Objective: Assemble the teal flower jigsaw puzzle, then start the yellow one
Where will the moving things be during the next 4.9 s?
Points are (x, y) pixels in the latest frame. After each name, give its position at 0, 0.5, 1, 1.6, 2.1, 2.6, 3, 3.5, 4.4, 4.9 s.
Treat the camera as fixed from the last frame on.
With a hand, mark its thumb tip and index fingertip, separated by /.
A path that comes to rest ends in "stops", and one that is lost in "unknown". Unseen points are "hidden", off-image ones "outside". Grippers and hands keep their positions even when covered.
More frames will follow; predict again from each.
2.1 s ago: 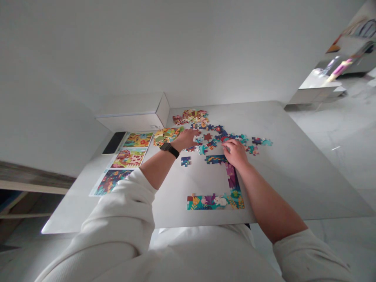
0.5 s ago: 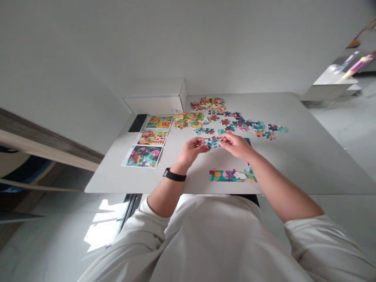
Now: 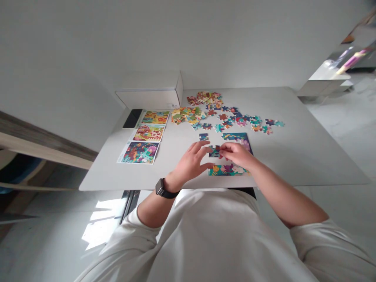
teal and maroon edge piece: (214, 151) (203, 168) (206, 171) (205, 171) stops
teal leaf corner piece: (198, 126) (198, 126) (198, 126) (198, 126) (198, 126) (198, 126) (193, 125) (188, 124) (207, 125) (212, 131)
left hand: (212, 160)/(212, 151) (200, 174)/(202, 170) (201, 177)/(203, 173) (199, 175)/(202, 175) (198, 175)/(201, 175) (197, 154)/(200, 151) (194, 127)/(193, 123) (193, 124)/(191, 121) (206, 128)/(201, 123) (210, 139)/(210, 129)
right hand: (217, 152)/(219, 153) (219, 158)/(217, 158) (216, 170)/(211, 171) (213, 174)/(209, 179) (211, 178)/(207, 177) (218, 154)/(213, 155) (240, 130)/(235, 131) (242, 130)/(237, 131) (211, 126)/(213, 128) (217, 130)/(218, 132)

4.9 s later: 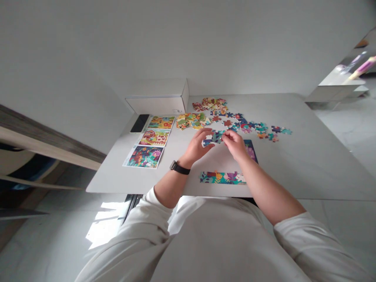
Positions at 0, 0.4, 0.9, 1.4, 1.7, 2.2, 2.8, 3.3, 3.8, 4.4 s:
teal and maroon edge piece: (206, 178) (206, 178) (206, 178) (206, 178) (206, 178) (206, 178) (206, 178) (212, 174) (211, 169) (211, 169)
teal leaf corner piece: (217, 137) (213, 139) (198, 154) (196, 176) (196, 177) (197, 175) (196, 176) (201, 174) (198, 168) (198, 168)
assembled flower puzzle border section: (243, 178) (243, 178) (243, 178) (243, 178) (243, 178) (243, 178) (257, 176) (257, 173) (255, 166) (255, 166)
left hand: (214, 144)/(214, 134) (212, 145)/(215, 137) (197, 160)/(198, 154) (194, 180)/(196, 176) (195, 181)/(196, 176) (194, 180)/(197, 179) (201, 179)/(205, 177) (208, 177)/(212, 175) (210, 145)/(212, 142) (209, 136)/(214, 132)
right hand: (221, 136)/(222, 137) (217, 137)/(217, 137) (213, 153)/(208, 150) (209, 176)/(200, 178) (209, 179)/(200, 181) (207, 182)/(200, 182) (240, 165)/(235, 152) (245, 175)/(240, 151) (241, 147)/(239, 135) (237, 140)/(234, 139)

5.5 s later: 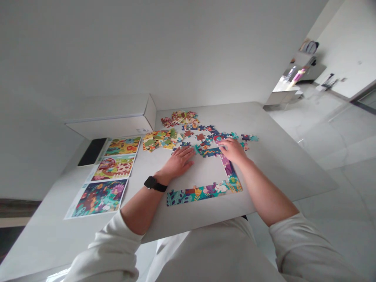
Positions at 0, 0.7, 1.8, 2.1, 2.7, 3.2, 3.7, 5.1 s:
left hand: (192, 161)/(196, 153) (191, 162)/(195, 153) (191, 161)/(194, 155) (191, 162)/(195, 156) (194, 162)/(197, 155) (173, 151)/(178, 143) (171, 152)/(172, 141) (182, 159)/(187, 151)
right hand: (221, 147)/(217, 145) (236, 144)/(234, 142) (220, 148)/(218, 144) (221, 148)/(219, 145) (224, 147)/(222, 144) (225, 146)/(222, 143) (223, 148)/(220, 146) (222, 149)/(219, 147)

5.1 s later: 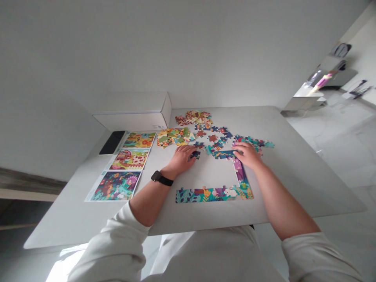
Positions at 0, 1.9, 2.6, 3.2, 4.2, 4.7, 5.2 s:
dark blue patterned edge piece: (196, 154) (196, 155) (196, 155) (196, 155) (200, 160) (201, 162) (197, 163)
blue piece with orange flower: (199, 128) hidden (202, 149) (212, 154) (211, 161) (210, 161) (206, 163)
right hand: (234, 152)/(231, 150) (239, 144)/(233, 144) (240, 139)/(235, 135) (213, 153)/(213, 150) (214, 159)/(211, 154) stops

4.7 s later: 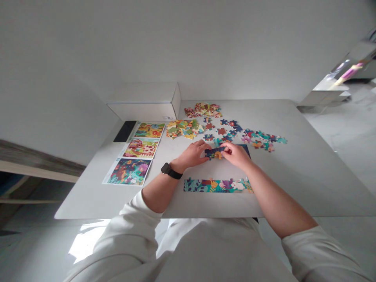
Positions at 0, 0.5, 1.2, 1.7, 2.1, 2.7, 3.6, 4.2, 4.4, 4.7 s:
dark blue patterned edge piece: (209, 154) (205, 155) (203, 149) stops
blue piece with orange flower: (217, 154) (214, 155) (210, 149) stops
turquoise puzzle piece: (217, 142) (217, 142) (217, 142) (218, 142) (220, 136) stops
left hand: (207, 158)/(212, 151) (203, 157)/(206, 154) (203, 154)/(208, 154) (203, 152)/(207, 153) (203, 152)/(207, 152) (203, 151)/(208, 150) (203, 148)/(207, 146) (202, 145)/(206, 144) (202, 144)/(206, 141) (201, 144)/(205, 140)
right hand: (222, 153)/(219, 149) (222, 150)/(218, 146) (228, 154)/(223, 150) (218, 153)/(215, 149) (220, 146)/(217, 142) (245, 141)/(241, 140) (250, 144)/(246, 143) (238, 128)/(231, 123) (243, 127)/(238, 119) (244, 125)/(239, 119)

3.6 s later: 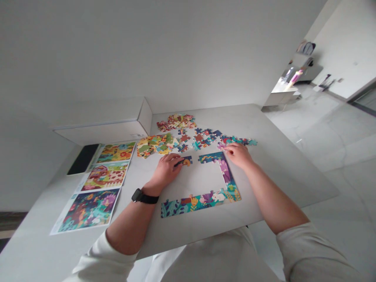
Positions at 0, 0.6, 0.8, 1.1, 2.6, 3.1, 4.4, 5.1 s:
plain blue edge piece: hidden hidden (214, 131) (216, 130) (207, 140) (203, 151) (196, 161) (195, 160)
left hand: (181, 163)/(184, 161) (179, 161)/(183, 158) (178, 160)/(183, 156) (177, 159)/(182, 155) (179, 159)/(183, 155) (180, 163)/(185, 160) (187, 168)/(192, 167) (188, 169)/(192, 163)
right hand: (227, 151)/(223, 150) (213, 137)/(207, 132) (218, 134)/(213, 127) (219, 132)/(214, 127) (206, 140)/(209, 136) (204, 150)/(206, 148) (199, 159)/(197, 158) (201, 160)/(197, 156)

